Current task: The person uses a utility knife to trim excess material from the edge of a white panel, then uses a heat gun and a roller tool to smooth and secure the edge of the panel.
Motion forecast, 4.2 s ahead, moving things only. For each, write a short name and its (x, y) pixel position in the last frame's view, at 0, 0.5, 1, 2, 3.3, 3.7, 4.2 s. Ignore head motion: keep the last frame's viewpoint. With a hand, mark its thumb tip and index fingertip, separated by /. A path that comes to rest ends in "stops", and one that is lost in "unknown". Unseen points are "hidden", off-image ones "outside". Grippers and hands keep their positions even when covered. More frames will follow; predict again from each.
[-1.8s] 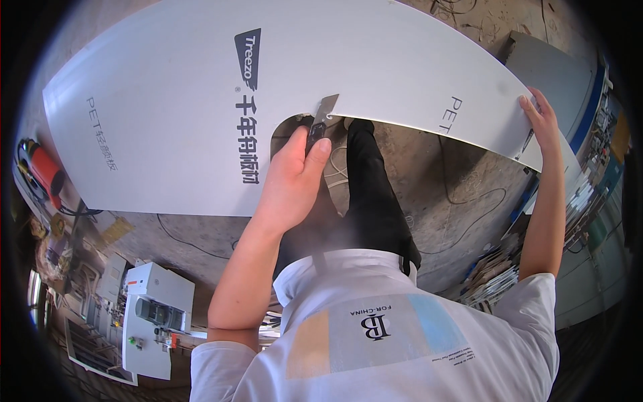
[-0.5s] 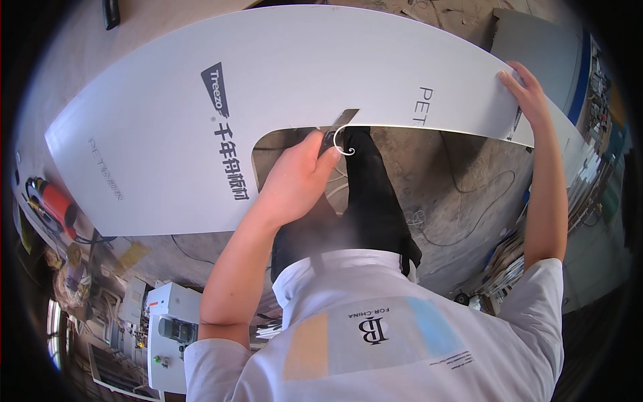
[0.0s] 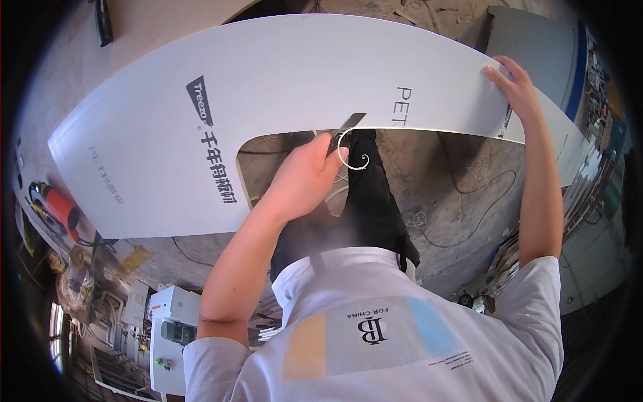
black utility knife: (340, 136) (374, 134) (401, 135) (462, 139) (468, 138) (481, 140) (496, 143)
left hand: (343, 150)/(330, 157) (377, 149)/(363, 154) (406, 149)/(391, 154) (467, 149)/(451, 148) (471, 154)/(458, 158) (484, 154)/(474, 159) (498, 155)/(490, 159)
right hand: (486, 67)/(491, 60) (481, 68)/(487, 58) (476, 69)/(487, 55) (475, 66)/(485, 56) (550, 140)/(561, 136) stops

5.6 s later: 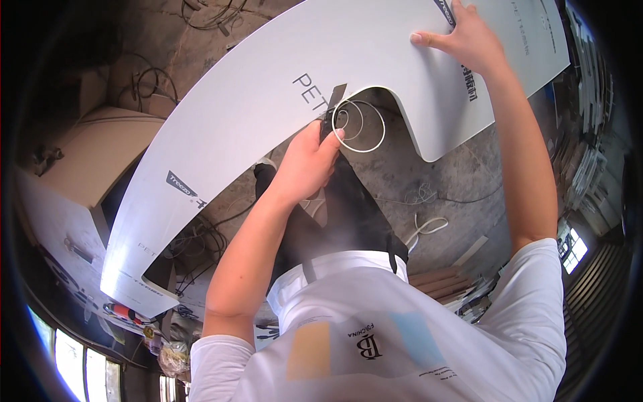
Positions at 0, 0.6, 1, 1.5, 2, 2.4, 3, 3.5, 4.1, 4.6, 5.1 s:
black utility knife: (330, 117) (330, 114) (336, 113) (344, 108) (349, 107) (360, 105) (372, 107) (373, 110) (370, 112) (371, 114) (373, 123)
left hand: (343, 130)/(332, 146) (341, 132)/(334, 146) (348, 130)/(338, 144) (357, 124)/(344, 138) (359, 125)/(350, 136) (366, 122)/(357, 134) (374, 124)/(359, 132) (375, 126)/(358, 134) (370, 125)/(352, 133) (371, 128)/(352, 135) (374, 136)/(357, 138)
right hand: (425, 39)/(464, 9) (463, 39)/(496, 8) (465, 40)/(498, 11) (462, 39)/(496, 12) (461, 39)/(495, 11) stops

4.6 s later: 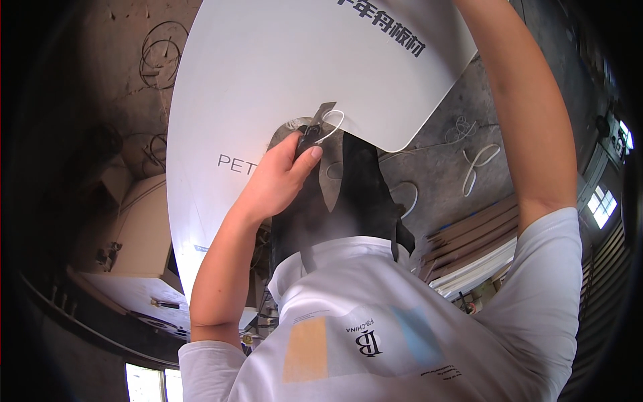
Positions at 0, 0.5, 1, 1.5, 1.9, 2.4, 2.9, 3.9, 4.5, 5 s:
black utility knife: (313, 131) (322, 137) (336, 181) (316, 178) (339, 185) (324, 137) (328, 135) (328, 135) (338, 141) (333, 138)
left hand: (319, 147)/(305, 162) (327, 151)/(314, 160) (347, 197)/(337, 193) (322, 190)/(316, 196) (341, 205)/(343, 208) (324, 154)/(320, 166) (330, 153)/(321, 139) (329, 154)/(321, 144) (337, 159)/(328, 143) (332, 157)/(325, 145)
right hand: outside outside outside (380, 53)/(376, 9) (345, 176)/(338, 169) (329, 141)/(316, 135) (337, 132)/(323, 130) (336, 135)/(322, 132) (344, 141)/(332, 137) (339, 137)/(327, 135)

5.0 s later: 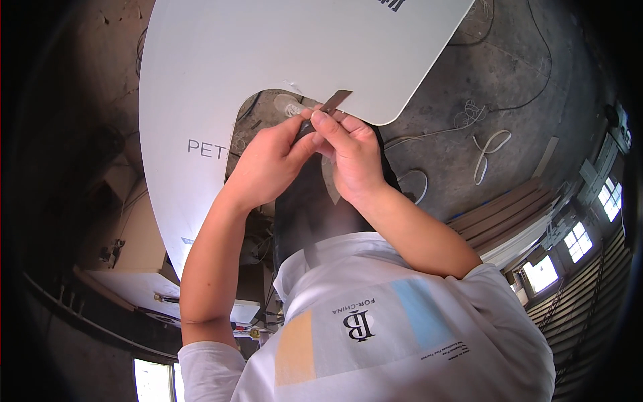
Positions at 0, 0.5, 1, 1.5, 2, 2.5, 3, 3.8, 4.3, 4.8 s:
black utility knife: (318, 115) (320, 115) (323, 118) (330, 121) (346, 130) (362, 135) (375, 134) (385, 121) (385, 126) (393, 113)
left hand: (318, 136)/(312, 124) (321, 137)/(316, 132) (323, 138)/(313, 143) (329, 140)/(319, 147) (345, 150)/(334, 152) (363, 155)/(356, 148) (378, 153)/(372, 138) (400, 140)/(394, 127) (399, 138)/(398, 152) (409, 126)/(408, 140)
right hand: (322, 112)/(311, 112) (325, 114)/(313, 113) (328, 116)/(317, 118) (332, 120)/(324, 121) (348, 131)/(340, 128) (362, 136)/(356, 132) (376, 136)/(370, 132) (388, 123)/(381, 121) unknown

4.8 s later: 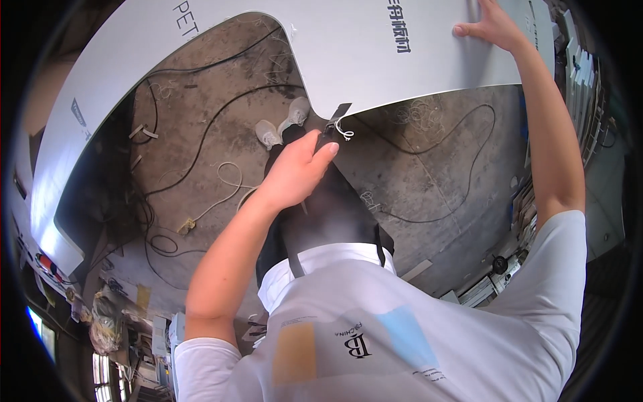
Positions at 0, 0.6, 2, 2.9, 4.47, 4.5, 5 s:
black utility knife: (330, 130) (373, 115) (455, 98) (445, 90) (477, 115) stops
left hand: (336, 147)/(324, 161) (379, 129)/(369, 139) (465, 108)/(456, 111) (461, 93)/(452, 95) (480, 124)/(473, 132) (480, 125)/(472, 132) (487, 124)/(479, 130)
right hand: (462, 35)/outside (455, 36)/outside (426, 28)/outside (533, 54)/(535, 52) (534, 61)/(535, 63) stops

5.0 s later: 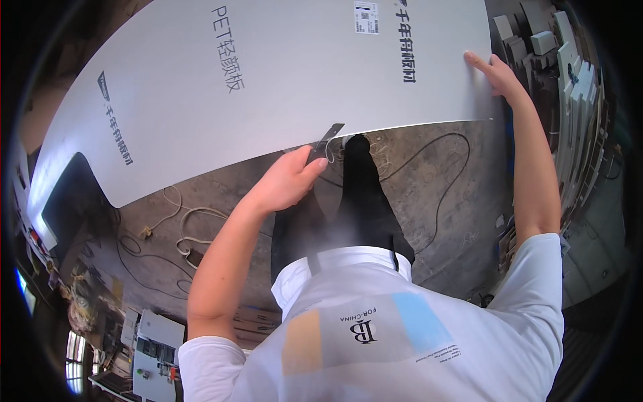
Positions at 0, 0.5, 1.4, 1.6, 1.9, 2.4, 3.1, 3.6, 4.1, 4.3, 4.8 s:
black utility knife: (320, 147) (364, 139) (445, 128) (455, 126) (469, 131) (411, 164) (438, 121) (442, 125) (469, 135) (468, 137) (444, 136)
left hand: (324, 161)/(316, 170) (372, 150)/(359, 160) (451, 138)/(440, 147) (460, 135)/(451, 144) (475, 139)/(462, 144) (419, 172)/(408, 167) (452, 110)/(449, 112) (453, 120)/(448, 124) (476, 134)/(471, 140) (474, 137)/(471, 146) (451, 141)/(446, 151)
right hand: (466, 55)/(484, 65) (461, 57)/(478, 65) (455, 64)/(469, 66) (451, 63)/(466, 63) (451, 64)/(467, 63) (450, 65)/(466, 56) (462, 116)/(461, 100) (474, 113)/(467, 98) (455, 46)/(454, 55) stops

